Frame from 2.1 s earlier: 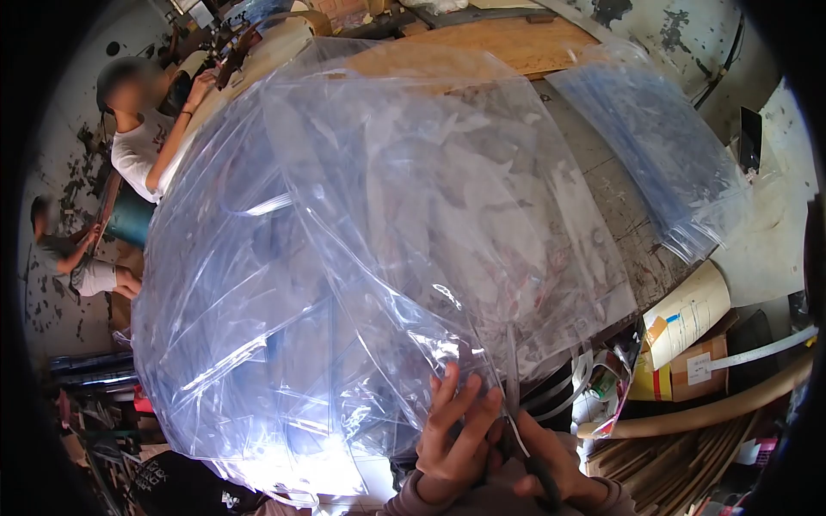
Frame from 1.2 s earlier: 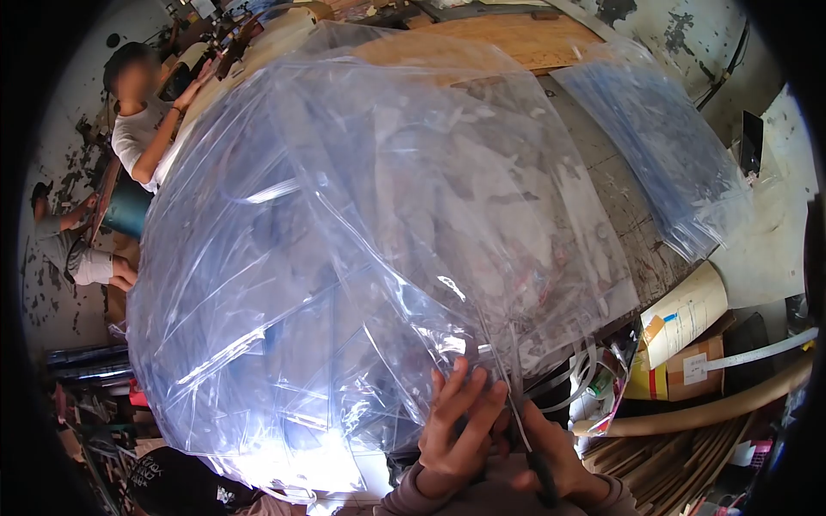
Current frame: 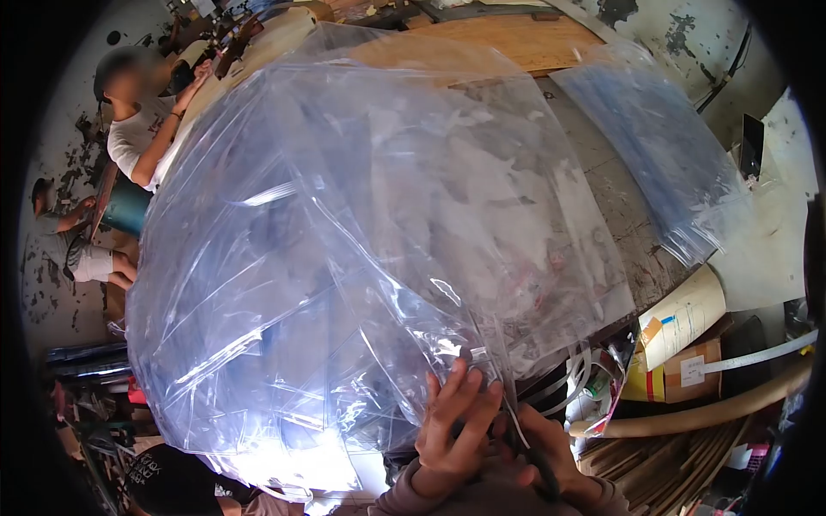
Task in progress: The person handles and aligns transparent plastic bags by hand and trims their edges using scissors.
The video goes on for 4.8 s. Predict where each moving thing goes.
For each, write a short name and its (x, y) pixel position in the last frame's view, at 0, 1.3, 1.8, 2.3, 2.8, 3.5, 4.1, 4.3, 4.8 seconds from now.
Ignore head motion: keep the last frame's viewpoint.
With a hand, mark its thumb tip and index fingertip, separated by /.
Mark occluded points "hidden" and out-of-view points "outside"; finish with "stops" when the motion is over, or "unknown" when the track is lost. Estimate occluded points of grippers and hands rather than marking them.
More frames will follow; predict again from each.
black-handled scissors: (519, 431) (523, 429) (514, 423) (495, 437) (496, 434) (494, 428) (532, 427) (662, 297) (633, 252)
clear plastic bag with handles: (472, 228) (478, 230) (470, 231) (468, 235) (464, 232) (474, 243) (473, 239) (474, 244) (478, 256)
left hand: (501, 409)/(495, 384) (464, 404)/(488, 384) (460, 405)/(486, 390) (448, 401)/(433, 361) (449, 394)/(452, 354) (468, 395)/(461, 355) (447, 395)/(450, 358) (438, 394)/(435, 361) (425, 402)/(415, 378)
right hand: (528, 481)/(502, 429) (497, 470)/(495, 415) (494, 470)/(495, 413) (481, 488)/(480, 428) (502, 489)/(482, 427) (473, 479)/(483, 420) (528, 471)/(534, 407) (633, 333)/(659, 284) (642, 250)/(652, 234)

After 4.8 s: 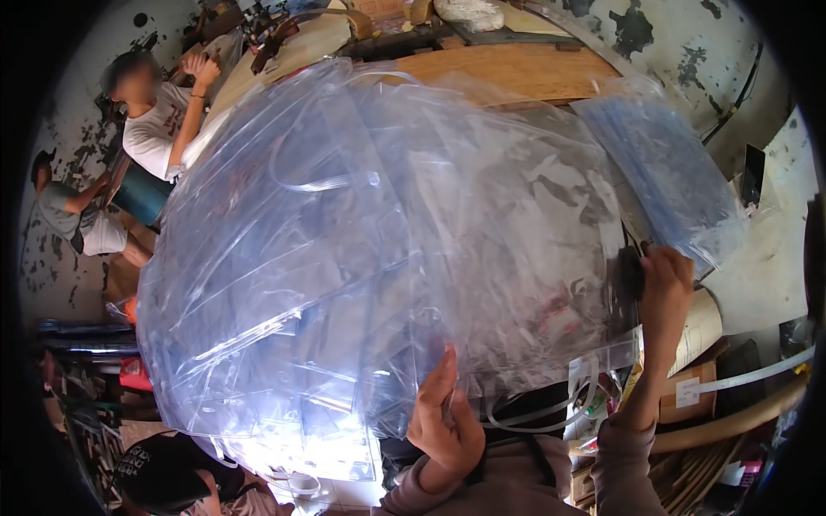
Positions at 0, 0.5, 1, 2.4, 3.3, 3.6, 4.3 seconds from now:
black-handled scissors: (638, 262) (635, 256) (635, 256) (635, 256) (556, 381) (537, 411) (527, 410)
clear plastic bag with handles: (510, 255) (515, 249) (515, 248) (516, 250) (526, 246) (526, 243) (529, 254)
left hand: (455, 386)/(447, 364) (472, 376)/(469, 351) (471, 382)/(475, 356) (478, 384)/(485, 357) (517, 400)/(498, 356) (519, 410)/(500, 356) (505, 402)/(503, 352)
right hand: (646, 263)/(654, 249) (496, 399)/(481, 389) (511, 348)/(515, 339) (666, 281)/(672, 270) (548, 468)/(543, 386) (507, 457)/(519, 407) (495, 450)/(509, 397)

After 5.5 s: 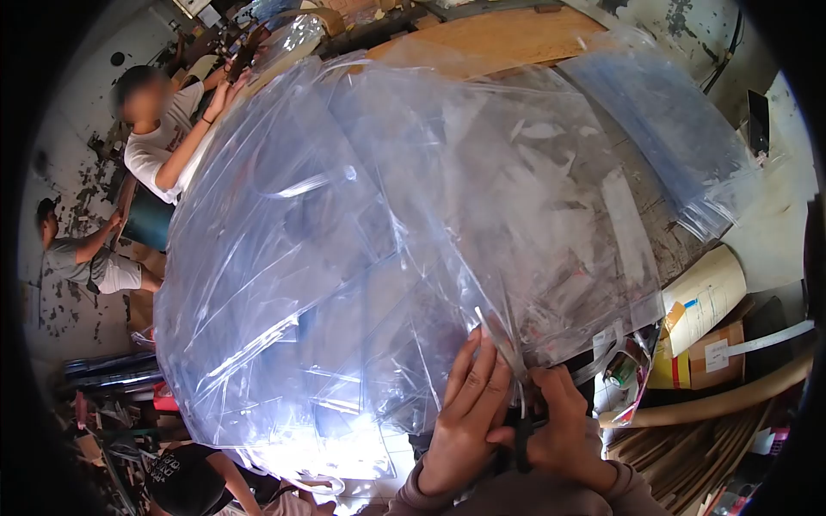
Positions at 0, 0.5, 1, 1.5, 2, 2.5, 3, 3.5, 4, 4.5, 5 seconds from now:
black-handled scissors: (524, 393) (529, 397) (529, 393) (532, 395) (634, 343) (663, 209) (654, 209) stops
left hand: (504, 391)/(503, 349) (515, 396)/(505, 351) (502, 389)/(503, 343) (502, 390)/(503, 343) (493, 394)/(497, 345) (451, 406)/(445, 366) (462, 402)/(461, 360) (473, 400)/(461, 359) (464, 398)/(464, 362) (456, 400)/(463, 374) (462, 403)/(465, 372)
right hand: (483, 436)/(523, 377) (486, 443)/(526, 381) (505, 452)/(517, 391) (498, 444)/(522, 386) (619, 407)/(598, 352) (666, 241)/(675, 215) (508, 383)/(486, 363) (498, 380)/(485, 362) (486, 174)/(485, 170) (564, 63)/(569, 55) (456, 291)/(445, 278)

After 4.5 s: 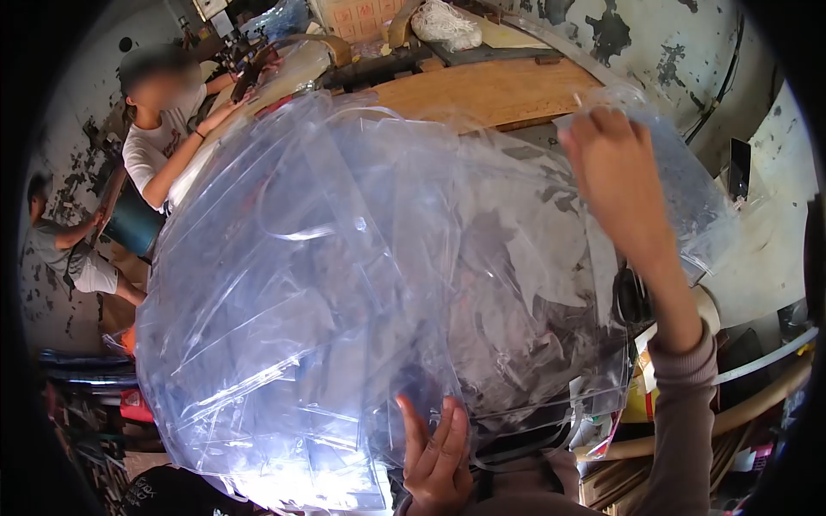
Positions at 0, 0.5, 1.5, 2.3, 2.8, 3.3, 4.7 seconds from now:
clear plastic bag with handles: (514, 290) (512, 290) (505, 287) (507, 284) (481, 282) (476, 333) (500, 336)
left hand: (451, 437)/(459, 414) (457, 439)/(461, 412) (487, 440)/(414, 363) (462, 419)/(406, 381) (478, 468)/(351, 463) (458, 481)/(372, 440) (443, 403)/(459, 391)
right hand: (572, 134)/(576, 126) (462, 341)/(454, 331) (452, 391)/(440, 377) (430, 399)/(433, 367) (420, 462)/(409, 448) (442, 427)/(437, 415) (647, 294)/(655, 269)

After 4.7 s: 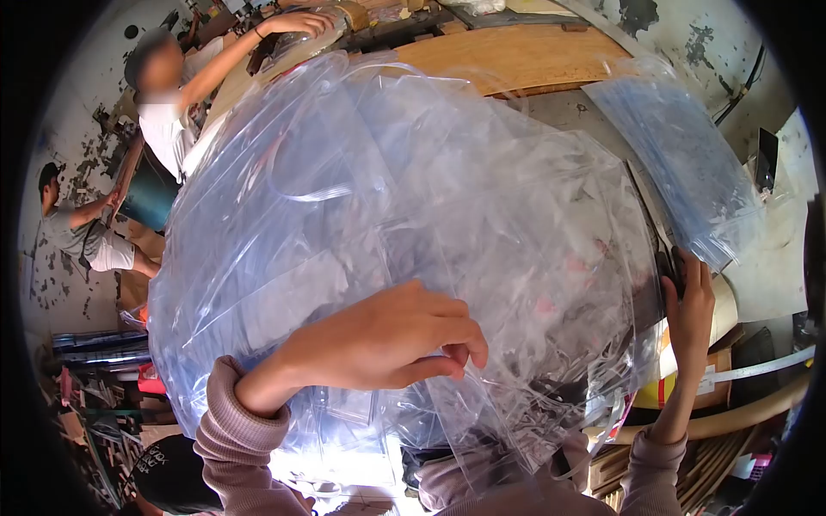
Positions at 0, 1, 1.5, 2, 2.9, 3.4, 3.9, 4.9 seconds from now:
black-handled scissors: (662, 241) (576, 446) (575, 433) (573, 426) (574, 425) (550, 417) (540, 409) (550, 413)
clear plastic bag with handles: (523, 310) (543, 317) (532, 305) (530, 305) (539, 297) (540, 305) stops
left hand: (459, 379)/(477, 367) (494, 358)/(494, 345) (498, 359)/(497, 344) (502, 360)/(497, 349) (481, 339)/(473, 320) (493, 339)/(477, 320) (497, 341)/(477, 315) (493, 326)/(476, 304)
right hand: (673, 276)/(683, 252) (564, 479)/(569, 451) (568, 474)/(574, 441) (567, 469)/(577, 439) (566, 470)/(571, 445) (561, 466)/(554, 439) (553, 463)/(545, 437) (541, 469)/(549, 424)

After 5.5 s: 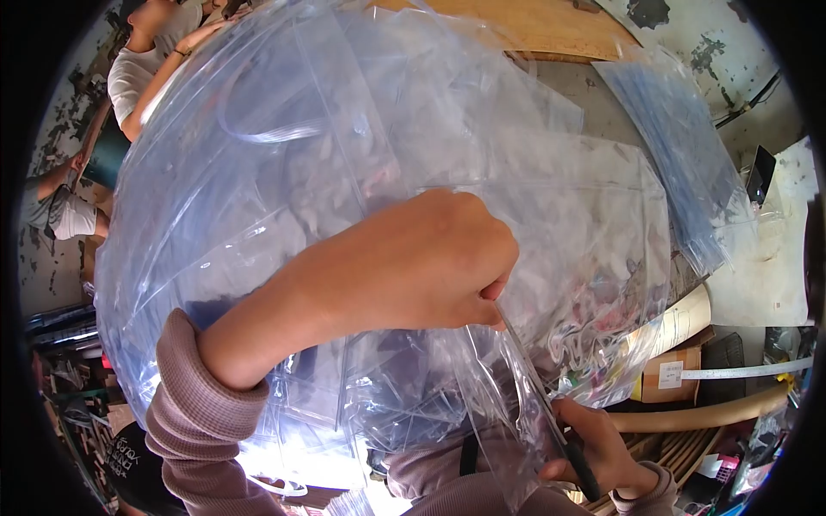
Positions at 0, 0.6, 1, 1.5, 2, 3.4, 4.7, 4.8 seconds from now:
black-handled scissors: (551, 415) (552, 415) (548, 413) (548, 414) (542, 416) (543, 406) (554, 407) (583, 383)
left hand: (490, 311)/(472, 284) (496, 314)/(473, 284) (490, 315)/(492, 270) (486, 319)/(503, 263) (474, 320)/(484, 266) (480, 318)/(477, 272) (475, 323)/(473, 270) (474, 323)/(474, 277)
right hand: (531, 478)/(546, 426) (532, 479)/(545, 430) (541, 478)/(541, 435) (554, 481)/(538, 435) (533, 481)/(534, 433) (546, 470)/(538, 426) (540, 461)/(548, 410) (567, 431)/(585, 379)

